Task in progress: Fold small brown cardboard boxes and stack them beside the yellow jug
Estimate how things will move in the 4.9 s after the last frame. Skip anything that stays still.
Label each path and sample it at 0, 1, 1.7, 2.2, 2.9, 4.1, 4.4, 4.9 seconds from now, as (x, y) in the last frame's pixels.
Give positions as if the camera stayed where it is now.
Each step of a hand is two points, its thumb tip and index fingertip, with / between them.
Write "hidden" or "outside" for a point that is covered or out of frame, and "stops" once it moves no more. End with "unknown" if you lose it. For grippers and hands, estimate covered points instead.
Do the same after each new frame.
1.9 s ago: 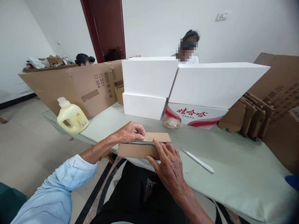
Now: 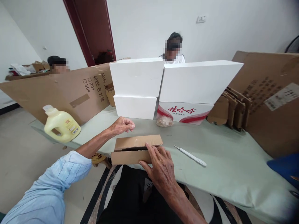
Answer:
small brown cardboard box: (137, 149) (138, 148) (137, 150) (137, 152) (145, 152) (151, 151) stops
left hand: (137, 128)/(134, 130) (138, 144)/(140, 147) (140, 133)/(138, 137) (155, 119)/(158, 121) (164, 121)/(164, 124) (165, 122)/(165, 122) (166, 121)/(166, 122) (168, 121)/(166, 120)
right hand: (144, 157)/(146, 143) (145, 155)/(146, 143) (144, 157)/(145, 144) (142, 161)/(146, 146) (146, 159)/(148, 147) (152, 157)/(150, 147) stops

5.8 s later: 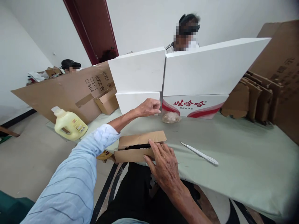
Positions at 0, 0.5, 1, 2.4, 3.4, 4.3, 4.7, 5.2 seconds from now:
left hand: (160, 112)/(155, 111) (130, 124)/(130, 123) (127, 122)/(128, 126) (142, 111)/(147, 102) (98, 146)/(100, 146) (121, 142)/(129, 133) (121, 147)/(130, 133) (112, 135)/(112, 128)
right hand: (149, 152)/(148, 140) (149, 151)/(149, 140) (148, 149)/(148, 138) (149, 150)/(149, 138) (145, 147)/(149, 132) (147, 149)/(147, 139) (147, 154)/(150, 159) (147, 153)/(149, 158)

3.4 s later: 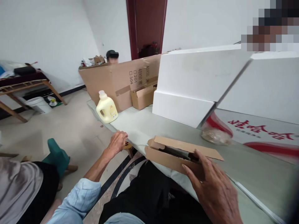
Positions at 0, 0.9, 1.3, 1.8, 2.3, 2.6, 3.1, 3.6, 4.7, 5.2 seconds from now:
small brown cardboard box: (180, 157) (178, 155) (180, 156) (178, 157) (178, 156) (178, 157) (178, 161) (182, 168) (183, 165) (183, 162)
left hand: (127, 138)/(129, 140) (157, 147)/(168, 140) (156, 151)/(170, 141) (151, 136)/(152, 129) (154, 140)/(151, 137) (156, 138)/(152, 137) (200, 125)/(199, 126) (223, 135)/(227, 139) (218, 123)/(224, 127) (160, 151)/(172, 154)
right hand: (188, 164)/(195, 148) (190, 168)/(191, 156) (189, 174)/(192, 182) (189, 173)/(189, 179) (189, 173)/(188, 178) (188, 173)/(188, 179) (186, 180)/(189, 185) (179, 187)/(185, 187) (188, 186)/(191, 191) (191, 179)/(189, 183)

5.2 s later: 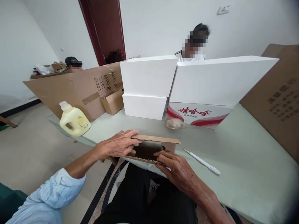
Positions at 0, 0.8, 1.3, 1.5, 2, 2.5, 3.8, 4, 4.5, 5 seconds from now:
small brown cardboard box: (150, 150) (144, 144) (144, 144) (144, 142) (149, 142) (170, 151) (244, 116) (249, 115) (246, 115) (251, 115)
left hand: (132, 146)/(142, 146) (131, 164)/(132, 142) (132, 151)/(121, 130) (133, 143)/(121, 126) (133, 137)/(120, 124) (136, 127)/(123, 112) (146, 153)/(145, 154) stops
right hand: (157, 161)/(157, 165) (170, 157)/(174, 151) (180, 154)/(183, 148) (173, 150)/(183, 136) (168, 151)/(168, 153) (188, 167)/(197, 179) (236, 128)/(238, 127) (240, 130)/(244, 129) (232, 128)/(237, 127) (233, 130)/(239, 129)

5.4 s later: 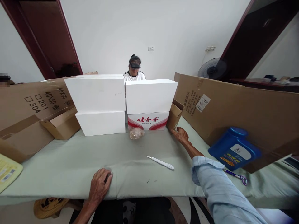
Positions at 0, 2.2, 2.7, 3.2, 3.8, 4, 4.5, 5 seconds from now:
small brown cardboard box: (63, 124) (44, 150) (102, 173) (108, 183) (110, 181) (109, 173) (114, 163) (114, 163)
left hand: (111, 173)/(111, 175) (32, 156)/(32, 158) (71, 192)/(75, 197) (75, 209)/(81, 209) (71, 206)/(80, 202) (79, 197)/(73, 162) (94, 189)/(90, 161) (95, 188)/(94, 164)

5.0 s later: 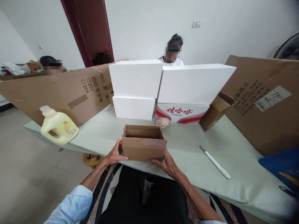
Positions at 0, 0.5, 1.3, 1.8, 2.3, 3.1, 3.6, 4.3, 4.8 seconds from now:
small brown cardboard box: (143, 144) (145, 145) (144, 148) (143, 154) (141, 144) (140, 141) (140, 140) (140, 141) (139, 142)
white utility knife: (216, 162) (216, 162) (216, 162) (216, 162) (216, 162) (216, 162) (216, 162) (200, 143) (146, 137)
left hand: (129, 158)/(127, 140) (126, 159)/(124, 141) (125, 169)/(124, 146) (122, 154)/(120, 144) (124, 155)/(121, 131) (127, 151)/(130, 133) (128, 152)/(129, 135) (127, 151)/(126, 138) (127, 156)/(125, 142)
right hand: (152, 158)/(158, 140) (157, 161)/(161, 141) (160, 168)/(163, 144) (162, 160)/(159, 147) (156, 142)/(156, 147) (151, 136)/(150, 129) (197, 153)/(199, 152) (202, 147)/(201, 149) (151, 137)/(150, 139)

